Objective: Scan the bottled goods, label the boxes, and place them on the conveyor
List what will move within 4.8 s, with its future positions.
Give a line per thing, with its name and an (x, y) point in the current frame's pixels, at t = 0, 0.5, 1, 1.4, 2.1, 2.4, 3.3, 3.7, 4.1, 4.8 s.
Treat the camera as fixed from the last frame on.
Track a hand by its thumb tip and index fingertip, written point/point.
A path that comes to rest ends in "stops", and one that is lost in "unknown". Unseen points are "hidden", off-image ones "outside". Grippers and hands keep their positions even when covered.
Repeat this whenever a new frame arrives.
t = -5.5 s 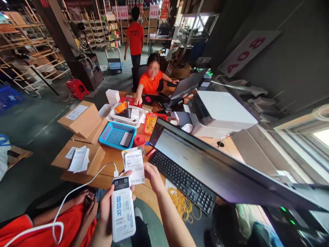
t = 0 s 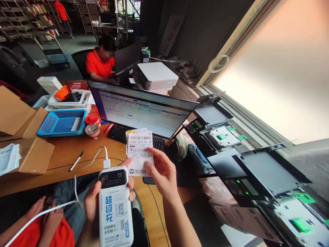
white power bank with cable: (115, 208) (117, 215) (119, 208) (101, 202) (104, 198) (105, 196) (111, 207) (102, 206) (109, 205) (103, 203)
stack of white shipping labels: (139, 152) (142, 153) (141, 150) (124, 148) (128, 151) (130, 152) (136, 153) (125, 154) (131, 153) (127, 153)
white shipping label: (140, 154) (143, 156) (142, 152) (126, 149) (130, 152) (131, 154) (137, 154) (127, 156) (132, 155) (129, 154)
left hand: (100, 180)/(126, 159) (100, 192)/(127, 164) (103, 186)/(127, 161) (92, 191)/(109, 159) unknown
right hand: (147, 161)/(147, 149) (150, 165)/(151, 151) (160, 155)/(162, 145) (146, 150)/(147, 144) (141, 143)/(142, 138) (142, 143)/(143, 138) (152, 155)/(155, 150) (154, 160)/(155, 155) (154, 153)/(156, 149) (151, 155)/(153, 150)

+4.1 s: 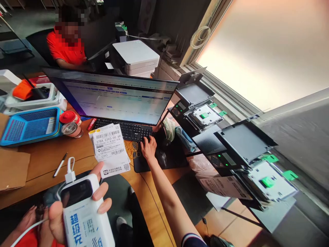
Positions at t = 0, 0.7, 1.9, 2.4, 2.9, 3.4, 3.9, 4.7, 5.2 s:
white power bank with cable: (86, 214) (80, 213) hidden hidden hidden (97, 224) (102, 219) (100, 223) (93, 226)
stack of white shipping labels: (110, 150) (106, 150) hidden hidden hidden (124, 162) (126, 161) (125, 162) (121, 164)
white shipping label: (112, 152) (108, 151) hidden hidden hidden (125, 163) (127, 162) (126, 163) (123, 165)
left hand: (62, 205)/(94, 163) (52, 207)/(87, 165) unknown
right hand: (143, 142)/(145, 138) (141, 144)/(142, 139) (158, 160)/(160, 153) (159, 160)/(159, 154) (158, 161)/(160, 154) (157, 162)/(158, 155) stops

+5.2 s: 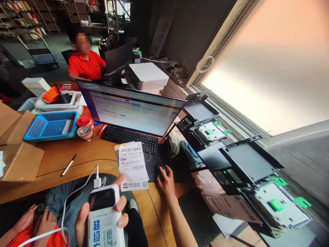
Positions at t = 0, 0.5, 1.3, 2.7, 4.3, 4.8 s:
white power bank with cable: (105, 219) (106, 218) (105, 219) (112, 216) (116, 216) (107, 221)
stack of white shipping labels: (132, 166) (133, 166) (131, 166) (136, 167) (139, 166) (133, 168)
white shipping label: (133, 167) (136, 167) (137, 167) (130, 170) (135, 169) (122, 172)
left hand: (88, 202)/(108, 171) (90, 202)/(118, 175) (86, 200)/(112, 172) (26, 215)/(44, 188) (55, 218)/(47, 219) (89, 205)/(114, 177)

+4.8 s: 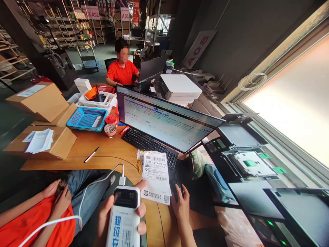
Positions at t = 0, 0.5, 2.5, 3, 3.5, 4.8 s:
white power bank with cable: (124, 219) (124, 219) hidden hidden (92, 174) (125, 234)
stack of white shipping labels: (155, 176) (155, 177) hidden hidden (110, 147) (149, 208)
white shipping label: (156, 178) (156, 178) hidden hidden (104, 87) hidden
black computer mouse: (177, 192) (178, 192) hidden hidden (171, 169) (179, 192)
left hand: (112, 197)/(135, 179) (86, 182)/(75, 195) unknown

